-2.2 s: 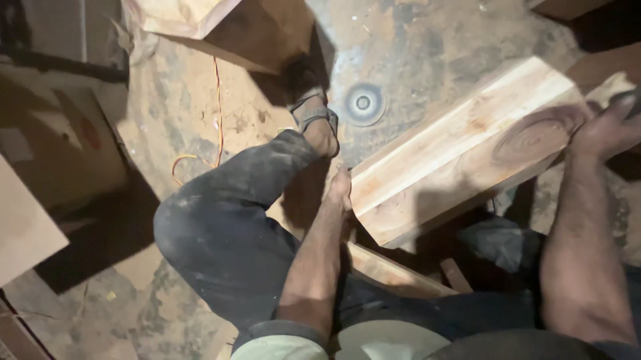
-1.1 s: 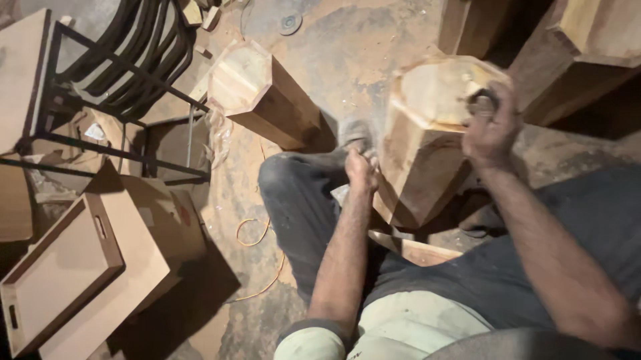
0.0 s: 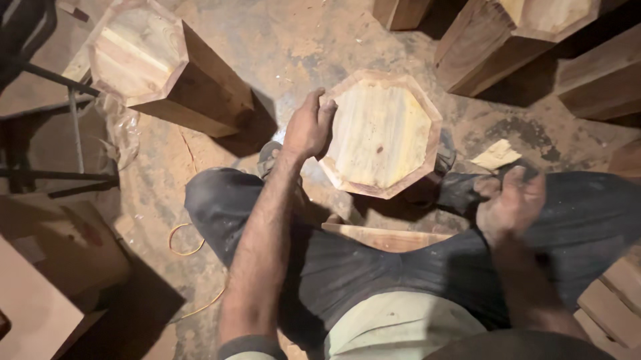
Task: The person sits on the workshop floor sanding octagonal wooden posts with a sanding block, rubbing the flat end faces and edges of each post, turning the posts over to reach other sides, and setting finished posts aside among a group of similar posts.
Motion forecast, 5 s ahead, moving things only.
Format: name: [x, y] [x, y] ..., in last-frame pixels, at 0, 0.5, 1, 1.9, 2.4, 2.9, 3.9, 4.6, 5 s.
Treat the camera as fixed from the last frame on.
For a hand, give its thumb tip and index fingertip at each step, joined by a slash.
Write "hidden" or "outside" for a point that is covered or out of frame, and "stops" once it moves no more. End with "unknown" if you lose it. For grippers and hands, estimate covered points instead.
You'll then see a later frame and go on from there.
small dark scraper with putty: [506, 163] [510, 169] [524, 163] [479, 153] [461, 143] [461, 158] [516, 145] [460, 171] [460, 188]
left hand: [337, 106]/[326, 88] [419, 217]/[433, 161] [375, 69]/[348, 33] [408, 111]/[392, 66] [410, 111]/[394, 67] [412, 111]/[397, 66] [417, 108]/[398, 63] [411, 112]/[394, 68] [410, 108]/[394, 64]
right hand: [518, 166]/[517, 151] [521, 171]/[517, 164] [534, 169]/[532, 165] [489, 153]/[484, 147] [494, 161]/[461, 148] [495, 176]/[460, 163] [516, 144]/[518, 132] [465, 181]/[460, 166] [469, 204]/[462, 187]

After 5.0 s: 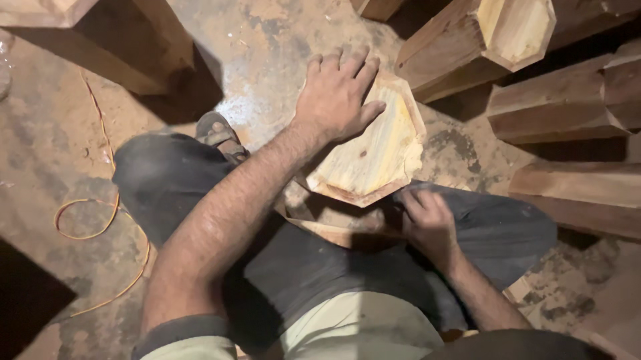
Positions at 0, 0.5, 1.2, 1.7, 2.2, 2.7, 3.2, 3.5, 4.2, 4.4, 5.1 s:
octagonal wooden post: [365, 143] [365, 143] [365, 143] [365, 143] [365, 143] [353, 135] [356, 136] [357, 137] [354, 136] stops
small dark scraper with putty: [409, 193] [442, 192] [377, 191] [359, 217] [403, 201] [379, 214] [365, 216] [356, 203] [331, 241] [355, 178] [326, 190]
left hand: [381, 108]/[373, 57] [385, 107]/[376, 58] [376, 111]/[370, 61] [374, 108]/[368, 59] [371, 101]/[362, 55] [337, 100]/[334, 67] [330, 103]/[327, 69] [328, 103]/[324, 77] [336, 92]/[335, 62] [338, 98]/[334, 77] [329, 89]/[333, 73]
right hand: [414, 209]/[411, 193] [451, 202]/[447, 184] [379, 213]/[379, 192] [378, 238]/[367, 214] [421, 211]/[416, 190] [399, 228]/[378, 204] [383, 235]/[365, 206] [373, 226]/[357, 197] [351, 245]/[325, 224] [368, 186]/[351, 170] [355, 202]/[327, 183]

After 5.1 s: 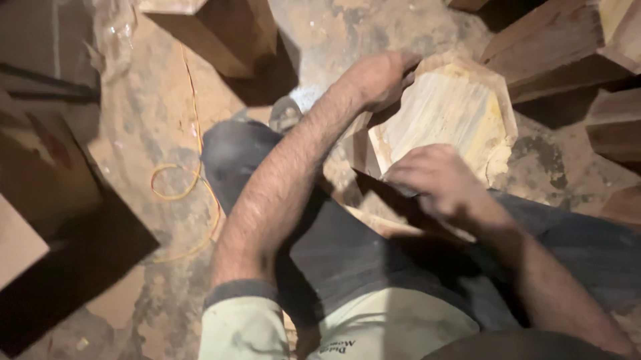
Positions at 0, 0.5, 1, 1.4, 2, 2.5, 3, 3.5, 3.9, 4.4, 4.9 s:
octagonal wooden post: [436, 128] [439, 134] [436, 133] [438, 136] [436, 143] [434, 145] [435, 143] [439, 138] [439, 136] [435, 135] [426, 141]
small dark scraper with putty: [399, 185] [520, 183] [496, 201] [534, 136] [521, 128] [517, 118] [520, 135] [510, 164] [505, 196] [534, 152] [431, 89]
left hand: [412, 82]/[418, 65] [412, 82]/[420, 63] [408, 83]/[417, 67] [404, 88]/[413, 77] [415, 92]/[418, 82] [403, 96]/[423, 77] [416, 91]/[420, 81] [421, 88]/[418, 77] [420, 87]/[416, 76] [389, 56]/[393, 44] [381, 113]/[384, 111]
right hand: [427, 201]/[401, 178] [524, 198]/[516, 174] [512, 212]/[498, 190] [555, 147]/[546, 129] [543, 152]/[523, 141] [539, 138]/[520, 130] [545, 142]/[514, 133] [526, 174]/[504, 157] [509, 201]/[492, 184] [541, 155]/[534, 141] [464, 102]/[434, 79]

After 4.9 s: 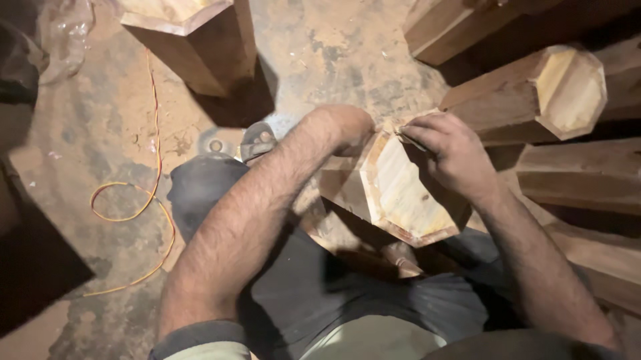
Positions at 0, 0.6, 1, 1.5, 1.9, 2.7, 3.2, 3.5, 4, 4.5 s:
octagonal wooden post: [396, 180] [404, 178] [403, 181] [401, 175] [401, 175] [401, 175] [401, 175] [401, 175] [409, 177] [410, 179]
small dark scraper with putty: [406, 135] [445, 122] [390, 154] [412, 137] [417, 136] [407, 132] [389, 204] [424, 236] [480, 209] [463, 206]
left hand: [355, 150]/[356, 148] [365, 173]/[359, 157] [350, 159]/[351, 147] [356, 113]/[362, 108] [355, 102]/[363, 98] [364, 102]/[365, 102] [357, 110]/[361, 106] [356, 117]/[366, 107] [410, 125]/[406, 114] [399, 127]/[404, 117]
right hand: [433, 150]/[409, 128] [449, 128]/[436, 120] [400, 160]/[387, 155] [428, 145]/[420, 130] [422, 169]/[411, 150] [424, 144]/[402, 131] [414, 215]/[385, 198] [440, 235]/[424, 221] [485, 214]/[482, 198] [468, 213]/[463, 201]

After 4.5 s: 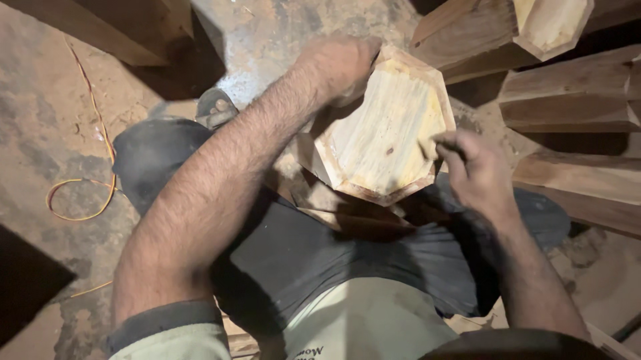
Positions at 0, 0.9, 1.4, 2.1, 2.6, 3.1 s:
octagonal wooden post: [379, 127] [379, 128] [369, 128] [380, 105] [396, 108] [298, 59]
small dark scraper with putty: [439, 148] [408, 199] [451, 158] [461, 56] [469, 56] [468, 46]
left hand: [360, 69]/[366, 55] [367, 64]/[356, 54] [312, 65]/[300, 44] [342, 50]/[333, 32] [397, 24]/[387, 39] outside/[212, 10]
right hand: [444, 154]/[438, 142] [417, 205]/[409, 188] [461, 161]/[455, 151] [457, 58]/[446, 58] [479, 56]/[478, 54] [474, 46]/[464, 40]

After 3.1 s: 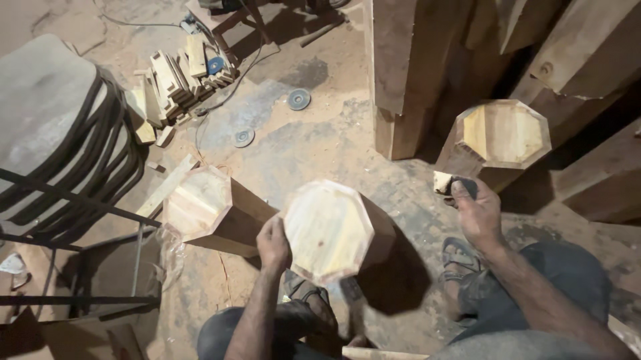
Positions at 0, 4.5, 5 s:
octagonal wooden post: [335, 232] [335, 129] [334, 130]
left hand: [280, 217]/[287, 219] [388, 237]/[383, 216] [308, 88]/[294, 84]

